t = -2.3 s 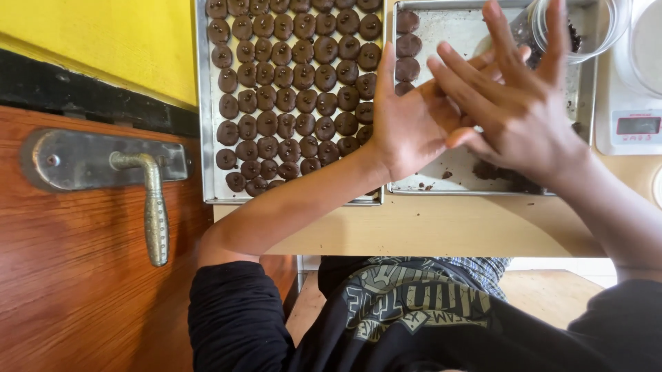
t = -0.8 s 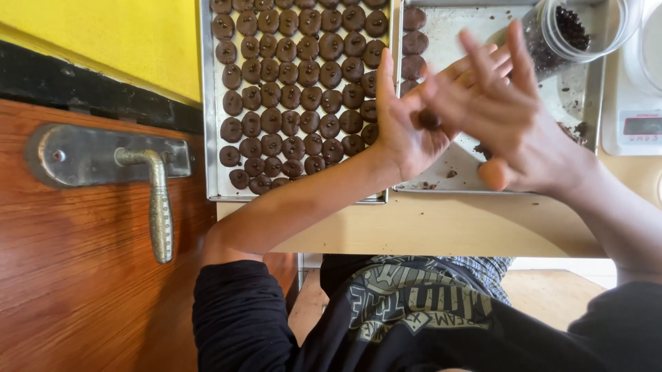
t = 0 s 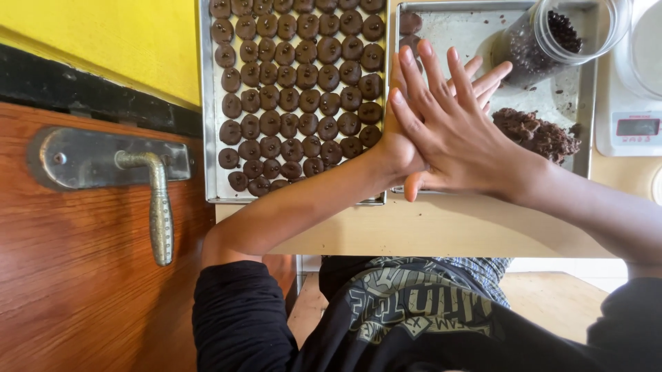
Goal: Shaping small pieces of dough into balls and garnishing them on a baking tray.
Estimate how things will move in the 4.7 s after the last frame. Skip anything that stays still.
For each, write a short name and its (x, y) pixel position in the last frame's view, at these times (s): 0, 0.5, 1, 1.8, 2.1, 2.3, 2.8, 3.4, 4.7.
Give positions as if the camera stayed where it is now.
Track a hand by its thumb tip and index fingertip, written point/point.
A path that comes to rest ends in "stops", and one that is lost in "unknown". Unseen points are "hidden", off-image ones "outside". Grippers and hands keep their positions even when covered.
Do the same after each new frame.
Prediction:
chocolate dough ball: (425, 121) (425, 125) (450, 79) (397, 131) (399, 134) stops
left hand: (394, 53)/(483, 47) (389, 48)/(478, 47) (498, 192)/(507, 201) (476, 243)/(474, 235) (473, 250)/(474, 239) (468, 235)/(479, 230) (461, 99)/(468, 98) (391, 53)/(398, 64) (377, 50)/(389, 65)
right hand: (404, 199)/(385, 85) (436, 134)/(434, 113) (451, 76)/(462, 58) (414, 144)/(404, 122) (411, 149)/(405, 127) (431, 144)/(420, 111) (504, 131)/(517, 123) (487, 152)/(489, 125) (499, 118)/(496, 126)

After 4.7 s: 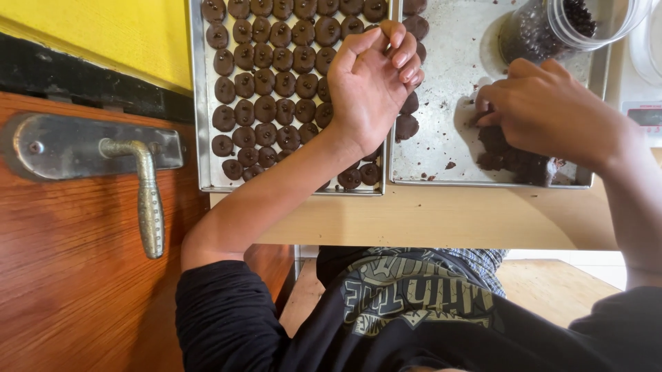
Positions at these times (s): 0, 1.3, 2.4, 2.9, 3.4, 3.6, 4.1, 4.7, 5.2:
chocolate dough ball: hidden (397, 98) (385, 100) (387, 105) (389, 109) (390, 108) (388, 109) (382, 114) hidden
left hand: (378, 36)/(390, 52) (402, 28)/(422, 36) (365, 29)/(410, 38) (374, 31)/(414, 43) (364, 30)/(422, 40) (355, 27)/(422, 35) (354, 29)/(423, 38) (345, 29)/(425, 33) (357, 28)/(460, 26)
right hand: (504, 110)/(500, 117) (403, 97)/(407, 82) (387, 123)/(393, 76) (389, 129)/(374, 100) (388, 120)/(376, 108) (392, 101)/(393, 102) (389, 106)/(389, 94) (398, 114)/(376, 98) (403, 173)/(382, 109)

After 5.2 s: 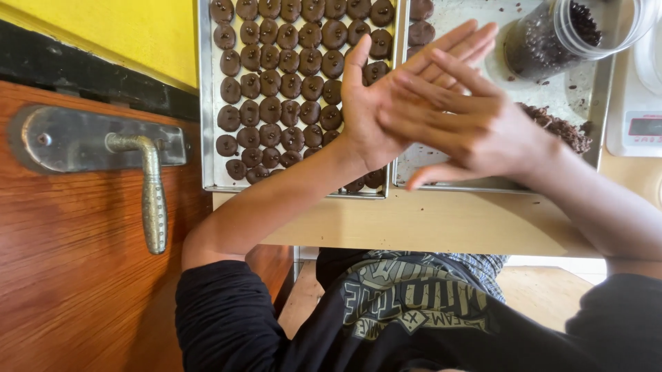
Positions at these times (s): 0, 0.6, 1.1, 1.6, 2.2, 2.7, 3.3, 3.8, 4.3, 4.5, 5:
chocolate dough ball: hidden hidden hidden hidden (432, 105) (410, 156) stops
left hand: (367, 31)/(469, 31) (372, 32)/(461, 33) (369, 37)/(457, 36) (366, 29)/(470, 30) (351, 26)/(442, 11) (353, 32)/(424, 29) (360, 34)/(417, 38) (362, 35)/(417, 41) stops
right hand: (409, 177)/(390, 112) (425, 173)/(391, 92) (371, 153)/(346, 48) (411, 117)/(368, 10) (433, 112)/(442, 96) (420, 171)/(410, 152) (511, 114)/(508, 93) (521, 136)/(532, 106) (528, 129)/(539, 108) (541, 125)/(539, 112) (531, 118)/(525, 111)

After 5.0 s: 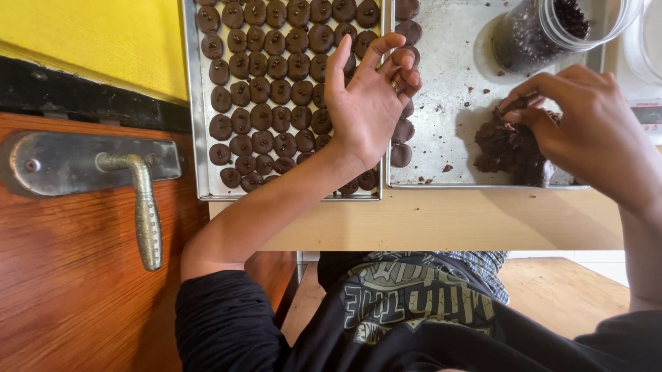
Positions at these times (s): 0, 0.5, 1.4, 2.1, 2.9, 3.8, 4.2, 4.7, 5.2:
chocolate dough ball: (514, 105) (393, 101) (401, 98) (396, 102) (397, 102) (398, 104) (395, 102) (394, 103) (393, 107)
small chocolate dough scrap: hidden hidden hidden hidden hidden hidden (505, 110) (478, 103) (411, 114)
left hand: (346, 41)/(399, 46) (377, 43)/(451, 48) (396, 39)/(446, 28) (383, 34)/(445, 31) (386, 34)/(447, 31) (384, 36)/(445, 34) (376, 33)/(438, 32) (376, 35)/(433, 32) (378, 36)/(441, 43)
right hand: (519, 115)/(512, 108) (403, 101)/(403, 99) (527, 107)/(525, 85) (525, 109)/(514, 100) (511, 120)/(506, 102) (524, 116)/(507, 116) (522, 102)/(503, 111) (482, 109)/(481, 93) (411, 110)/(418, 100)

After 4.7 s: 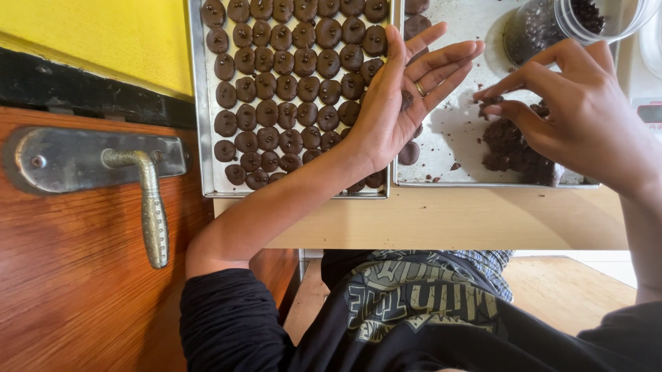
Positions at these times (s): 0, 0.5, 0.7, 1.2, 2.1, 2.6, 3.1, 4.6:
small chocolate dough scrap: (490, 101) (423, 112) (409, 110) hidden hidden hidden hidden hidden
left hand: (389, 31)/(447, 28) (390, 32)/(454, 39) (394, 34)/(460, 45) (402, 38)/(457, 48) (381, 38)/(429, 45) (378, 37)/(448, 45) (372, 36)/(448, 42) (365, 28)/(476, 45)
right hand: (494, 107)/(494, 92) (423, 108)/(431, 98) (417, 97)/(415, 94) (442, 81)/(401, 85) (527, 101)/(507, 96) (433, 90)/(398, 79) (422, 104)/(393, 102) (438, 148)/(417, 98)

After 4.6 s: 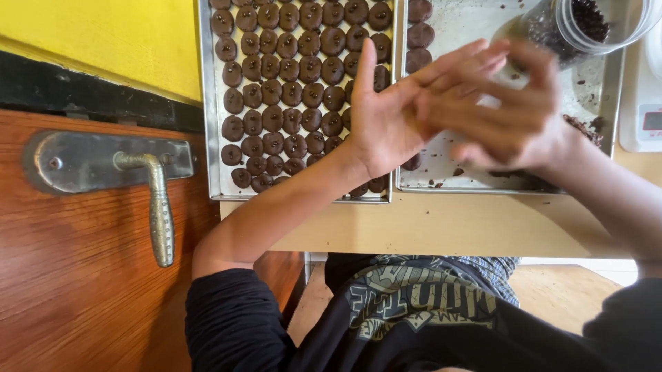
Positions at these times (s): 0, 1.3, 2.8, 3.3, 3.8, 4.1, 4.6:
chocolate dough ball: hidden hidden (416, 128) (421, 184) (414, 181) stops
left hand: (369, 40)/(477, 57) (365, 38)/(470, 46) (360, 43)/(454, 34) (347, 51)/(423, 40) (352, 50)/(426, 43) stops
right hand: (438, 156)/(418, 107) (412, 128)/(397, 115) (420, 134)/(432, 116) (421, 180)/(423, 170) (413, 181)/(414, 171) (425, 185)/(409, 172) (434, 189)/(406, 176)

